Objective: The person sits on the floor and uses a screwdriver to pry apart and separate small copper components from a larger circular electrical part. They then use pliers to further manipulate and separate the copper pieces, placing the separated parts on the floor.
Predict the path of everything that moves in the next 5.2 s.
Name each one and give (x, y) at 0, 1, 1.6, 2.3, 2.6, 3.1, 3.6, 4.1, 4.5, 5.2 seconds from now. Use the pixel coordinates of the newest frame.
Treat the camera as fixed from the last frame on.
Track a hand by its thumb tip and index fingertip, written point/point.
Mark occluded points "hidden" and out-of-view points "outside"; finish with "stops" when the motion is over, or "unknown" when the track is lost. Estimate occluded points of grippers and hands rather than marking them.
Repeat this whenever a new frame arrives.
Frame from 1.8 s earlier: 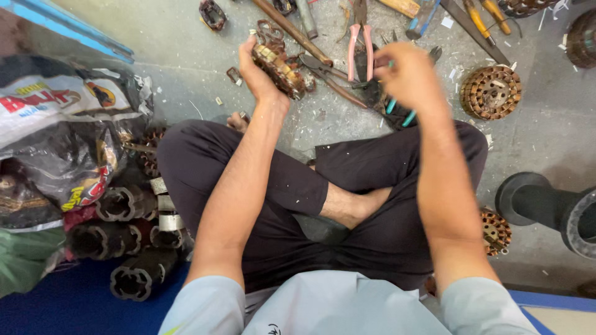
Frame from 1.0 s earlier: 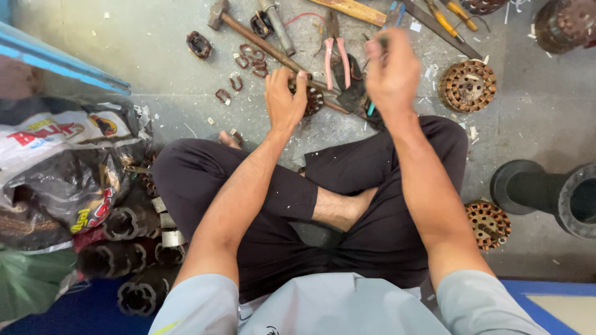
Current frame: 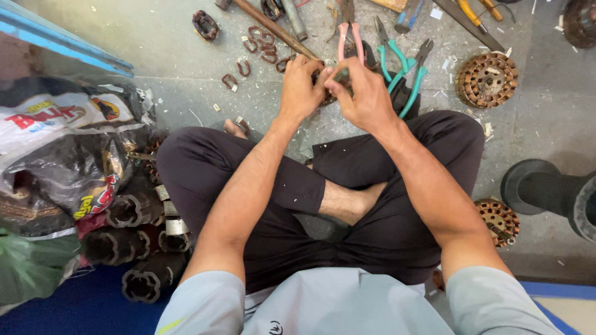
round slotted motor stator: (322, 87) (314, 90) (311, 91) (320, 82) (320, 81) (315, 78) (314, 81) (315, 81) (319, 82) (311, 78)
green-handled screwdriver: (335, 76) hidden (326, 115) (384, 50) (373, 54) (335, 90) (379, 57) (364, 64) (358, 64) (367, 63)
left hand: (330, 70)/(323, 70) (324, 68)/(314, 71) (304, 63)/(303, 63) (322, 67)/(317, 64) (323, 68)/(312, 68) (317, 58)/(304, 61) (302, 64)/(300, 62) (302, 63)/(313, 59) (327, 72)/(321, 70) (312, 57)/(303, 59)
right hand: (331, 83)/(338, 74) (325, 102)/(327, 89) (325, 123)/(323, 110) (375, 53)/(401, 33) (368, 55)/(386, 39) (331, 92)/(327, 85) (370, 57)/(393, 45) (356, 66)/(373, 52) (349, 65)/(361, 51) (358, 64)/(375, 51)

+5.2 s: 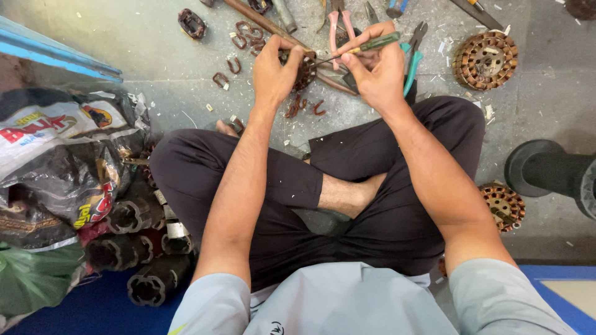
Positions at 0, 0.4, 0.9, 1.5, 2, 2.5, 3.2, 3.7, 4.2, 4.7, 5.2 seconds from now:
green-handled screwdriver: (354, 50) (356, 47) (322, 74) (358, 47) (311, 105) (350, 52) (306, 113) (350, 51) (310, 96) (356, 49) (328, 66)
left hand: (297, 48)/(289, 50) (308, 59)/(296, 55) (308, 56)/(298, 54) (309, 61)/(300, 57) (295, 51)/(288, 53) (286, 58)/(294, 57) (292, 48)/(285, 50) (289, 58)/(295, 52) (285, 45)/(281, 52) (291, 56)/(293, 54) (307, 56)/(304, 56)
right hand: (344, 52)/(361, 38) (346, 52)/(364, 36) (318, 79)/(317, 72) (348, 51)/(362, 37) (323, 101)/(309, 91) (343, 55)/(357, 42) (314, 107)/(302, 99) (341, 55)/(355, 41) (313, 93)/(302, 89) (349, 53)/(363, 39) (322, 73)/(325, 65)

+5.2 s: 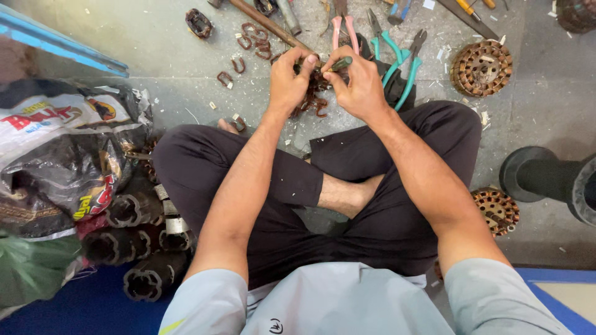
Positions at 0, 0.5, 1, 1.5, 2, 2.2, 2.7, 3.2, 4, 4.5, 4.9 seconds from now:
green-handled screwdriver: (333, 67) (353, 58) (351, 58) (321, 95) (358, 53) (358, 53) (333, 65) (335, 75) (352, 52) (346, 67) (358, 48)
left hand: (312, 58)/(310, 58) (285, 48)/(286, 56) (316, 57)/(298, 62) (295, 49)/(282, 61) (299, 56)/(293, 62) (311, 57)/(299, 56) (314, 59)/(303, 59) (310, 55)/(299, 56) (307, 53)/(302, 55) (288, 55)/(286, 55) (295, 57)/(296, 58)
right hand: (328, 74)/(331, 66) (347, 61)/(355, 52) (342, 61)/(354, 47) (323, 93)/(318, 85) (351, 55)/(365, 42) (348, 56)/(364, 44) (323, 71)/(328, 64) (325, 80)/(324, 75) (340, 56)/(352, 44) (336, 69)/(340, 64) (349, 52)/(365, 39)

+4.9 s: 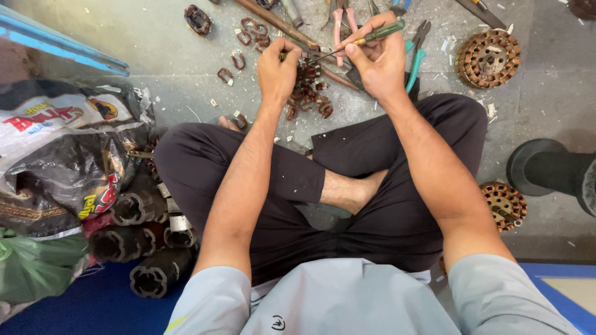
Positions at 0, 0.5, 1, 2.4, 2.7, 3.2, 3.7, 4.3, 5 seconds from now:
round slotted motor stator: (302, 70) (308, 71) (306, 64) (306, 69) (306, 69) (300, 64) (309, 65) (301, 65) (259, 62)
green-handled screwdriver: (359, 41) (338, 55) (350, 65) (362, 44) (330, 73) (399, 25) (405, 29) stops
left hand: (295, 51)/(295, 53) (315, 57)/(306, 53) (294, 46)/(291, 47) (297, 51)/(291, 49) (308, 49)/(292, 50) (297, 51)/(285, 49) (296, 62)/(294, 54) (289, 54)/(285, 44) (242, 49)/(229, 43)
right hand: (349, 45)/(366, 32) (331, 60)/(336, 50) (333, 65)/(337, 61) (351, 48)/(368, 35) (322, 78)/(321, 71) (395, 39)/(405, 24) (302, 83)/(318, 63) (318, 103)/(318, 92) (322, 89)/(322, 82)

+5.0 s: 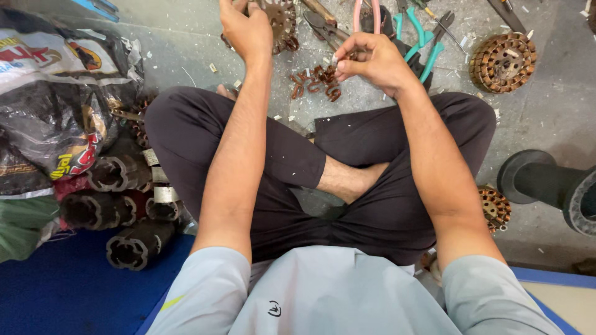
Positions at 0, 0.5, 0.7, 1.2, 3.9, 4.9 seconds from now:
round slotted motor stator: (270, 22) (281, 28) (280, 27) (266, 37) stops
bunch of copper coil pieces: (316, 83) (316, 83) (316, 83) (319, 79) (329, 80) (327, 70)
left hand: (253, 4)/outside (284, 7)/outside (291, 17)/outside (304, 66)/(305, 56) (300, 74)/(285, 55) (329, 67)/(323, 58)
right hand: (340, 65)/(340, 57) (348, 61)/(357, 50) (339, 71)/(337, 59) (330, 99)/(320, 62) (330, 95)/(329, 71) (334, 61)/(342, 57)

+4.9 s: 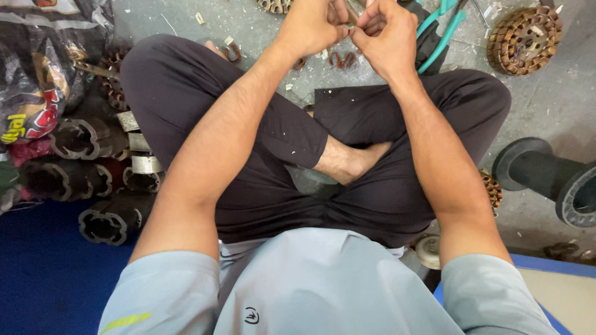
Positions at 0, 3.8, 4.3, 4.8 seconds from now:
left hand: (346, 34)/(340, 22) outside unknown
right hand: (354, 27)/(365, 24) outside outside (449, 0)/outside

